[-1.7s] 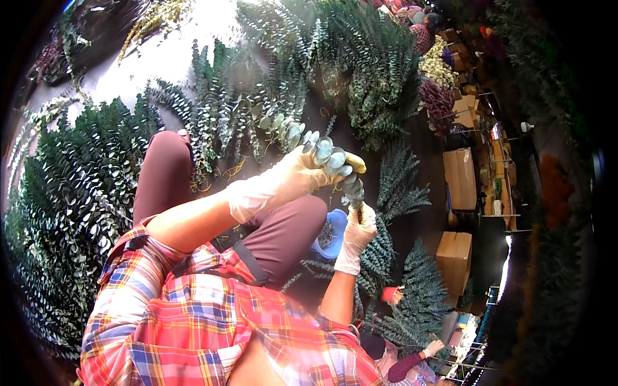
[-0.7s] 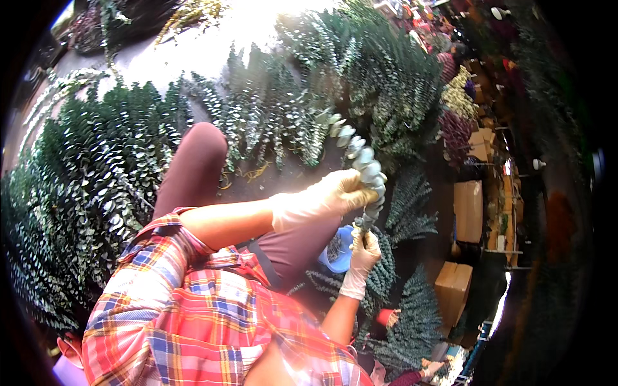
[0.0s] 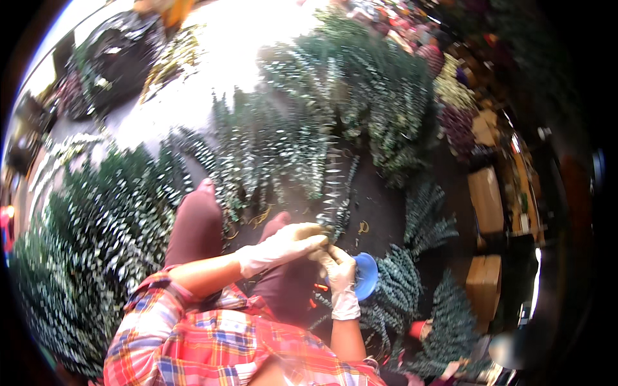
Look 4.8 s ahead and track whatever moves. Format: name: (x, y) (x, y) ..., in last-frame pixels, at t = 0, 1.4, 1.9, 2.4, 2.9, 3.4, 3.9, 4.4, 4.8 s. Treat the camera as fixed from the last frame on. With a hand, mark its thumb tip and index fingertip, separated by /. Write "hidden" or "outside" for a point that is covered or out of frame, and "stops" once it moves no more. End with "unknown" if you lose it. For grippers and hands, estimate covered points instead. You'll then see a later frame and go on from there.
left hand: (320, 240)/(323, 234) (205, 209)/(206, 205) (182, 253)/(182, 248) (180, 265)/(179, 259) (179, 276)/(178, 270) (176, 287)/(176, 280) (174, 300)/(175, 292) (166, 317)/(168, 310) (185, 326)/(188, 310)
right hand: (318, 252)/(315, 246) outside (289, 348)/(282, 341) (291, 345)/(284, 338) (293, 345)/(287, 339) (293, 347)/(287, 342) (295, 347)/(289, 344) (289, 329)/(285, 325) (275, 325)/(278, 318)

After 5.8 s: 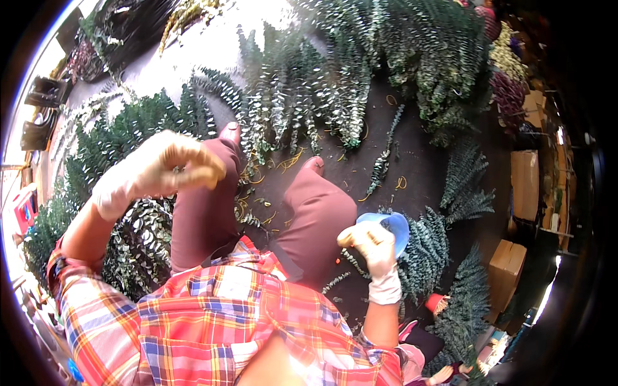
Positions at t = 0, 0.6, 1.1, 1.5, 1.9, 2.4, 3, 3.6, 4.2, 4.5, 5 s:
bunch of long eucalyptus stems: hidden hidden hidden hidden hidden hidden (273, 77) (261, 71) (234, 74) (235, 77) (224, 77)
left hand: (210, 179)/(218, 171) (266, 97)/(241, 83) (232, 102)/(230, 95) (233, 103)/(235, 103) (220, 102)/(224, 106) (223, 112)/(215, 108) (222, 113)/(200, 105) (260, 94)/(261, 96) (248, 91)/(250, 91) (242, 92)/(247, 95) (234, 94)/(239, 94)
right hand: (353, 235)/(347, 237) (277, 102)/(291, 94) (305, 103)/(310, 97) (278, 101)/(295, 88) (309, 98)/(311, 95) (255, 112)/(259, 94) (275, 100)/(281, 91) (254, 91)/(257, 89) (296, 96)/(302, 89) (259, 100)/(261, 85) (290, 103)/(314, 90)

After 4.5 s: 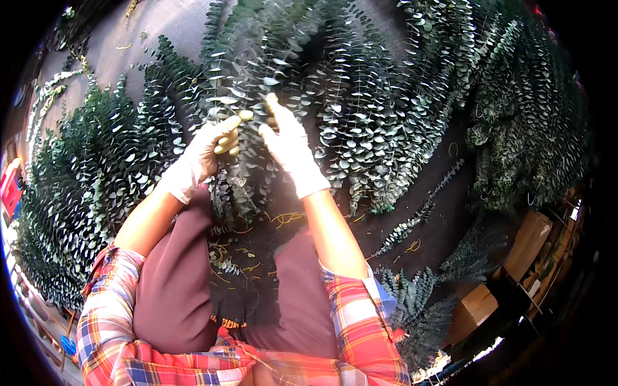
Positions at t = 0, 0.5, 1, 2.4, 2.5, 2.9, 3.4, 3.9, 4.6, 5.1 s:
bunch of long eucalyptus stems: (227, 82) (208, 77) (203, 73) (211, 89) (203, 86) (204, 77) (208, 78) (257, 85) (341, 107) (460, 357)
long eucalyptus stem: hidden hidden hidden hidden hidden (368, 108) (336, 105) (334, 109) (450, 211) (493, 351)
left hand: (233, 121)/(247, 117) (222, 117)/(234, 111) (218, 117)/(227, 111) (217, 122)/(234, 116) (208, 124)/(226, 118) (213, 124)/(230, 116) (217, 130)/(236, 116) (275, 148)/(294, 134) (310, 174)/(321, 158) (382, 376)/(404, 345)
right hand: (267, 128)/(277, 96) (321, 132)/(365, 120) (241, 138)/(270, 97) (327, 119)/(353, 103) (368, 132)/(403, 124) (346, 167)/(365, 155) (333, 160)/(343, 147) (333, 157)/(342, 147) (422, 230)/(423, 223) (445, 339)/(453, 329)

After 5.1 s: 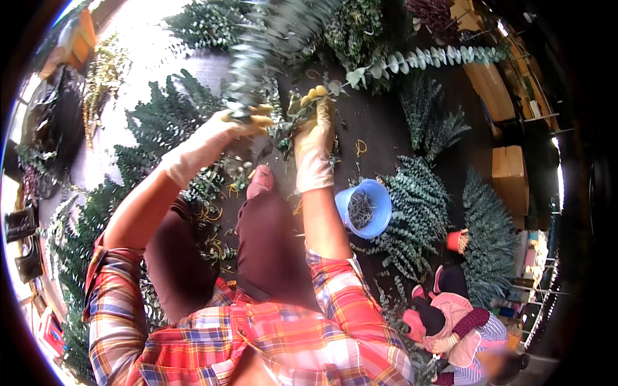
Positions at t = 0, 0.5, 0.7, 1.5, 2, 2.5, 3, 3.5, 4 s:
bunch of long eucalyptus stems: (253, 68) (241, 83) (210, 116) (154, 141) (199, 170) (295, 149) (332, 172) (322, 180) (300, 153)
long eucalyptus stem: (386, 66) (357, 68) (356, 140) (434, 297) (410, 208) (320, 163) (308, 143) (291, 141) (258, 117)
left hand: (259, 127)/(268, 114) (251, 174)/(259, 144) (223, 185)/(230, 147) (177, 205)/(182, 185) (213, 248)/(222, 223) (238, 246)/(238, 237) (231, 247)/(234, 228) (248, 252)/(251, 243) (254, 247)/(256, 243)
right hand: (326, 100)/(321, 92) (287, 174)/(291, 140) (350, 220)/(357, 190) (419, 292)/(408, 292) (396, 214)/(357, 174) (271, 188)/(270, 193) (281, 197)/(276, 191) (283, 168)/(265, 169) (253, 159)/(239, 166)

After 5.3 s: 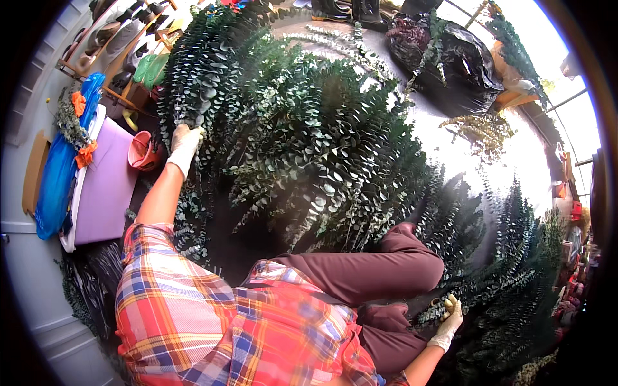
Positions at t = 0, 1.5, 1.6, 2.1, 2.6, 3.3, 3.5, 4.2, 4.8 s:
long eucalyptus stem: (478, 289) (454, 269) (448, 267) (461, 264) (437, 238) hidden hidden hidden hidden
small bunch of eucalyptus sprigs: hidden hidden hidden hidden (444, 214) (430, 193) (437, 204) (441, 215) (440, 218)
left hand: (199, 127)/(198, 126) (430, 226)/(425, 210) (435, 230)/(433, 217) (441, 276)/(439, 274) (445, 228)/(442, 229) (432, 209)/(427, 209) (439, 218)/(435, 217) (440, 226)/(435, 227) (439, 233)/(434, 232)
right hand: (460, 300)/(453, 295) (448, 285)/(446, 282) (445, 281)/(444, 278) (451, 272)/(446, 266) (430, 249)/(437, 246) (447, 253)/(448, 250) (431, 240)/(429, 237) (426, 247)/(436, 246) (446, 264)/(448, 263)

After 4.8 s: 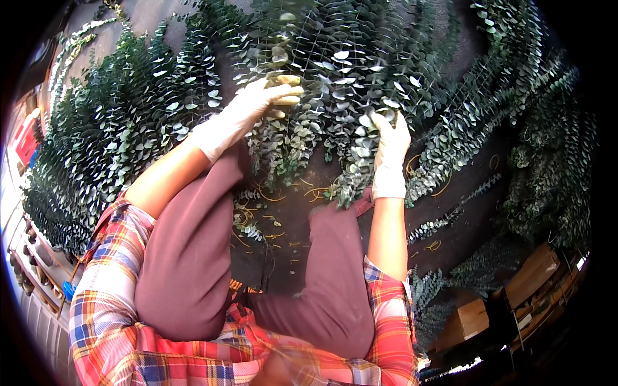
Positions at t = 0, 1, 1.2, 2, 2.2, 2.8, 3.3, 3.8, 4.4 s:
small bunch of eucalyptus sprigs: (280, 58) (292, 87) (298, 81) (249, 73) (229, 69) (266, 67) (254, 61) (269, 63) (280, 59)
leafy eucalyptus sprig: hidden hidden hidden hidden hidden hidden (399, 97) (376, 90) (386, 88)
left hand: (296, 86)/(301, 81) (292, 125)/(298, 115) (295, 126)/(305, 110) (260, 98)/(269, 92) (249, 87)/(254, 84) (276, 90)/(278, 92) (267, 88)/(271, 84) (276, 99)/(277, 94) (296, 94)/(305, 93)
right hand: (379, 115)/(388, 104) (302, 108)/(306, 101) (284, 105)/(307, 92) (353, 99)/(372, 86) (320, 110)/(351, 91) (307, 114)/(322, 97) (369, 126)/(394, 115) (301, 123)/(318, 84) (362, 123)/(380, 109)

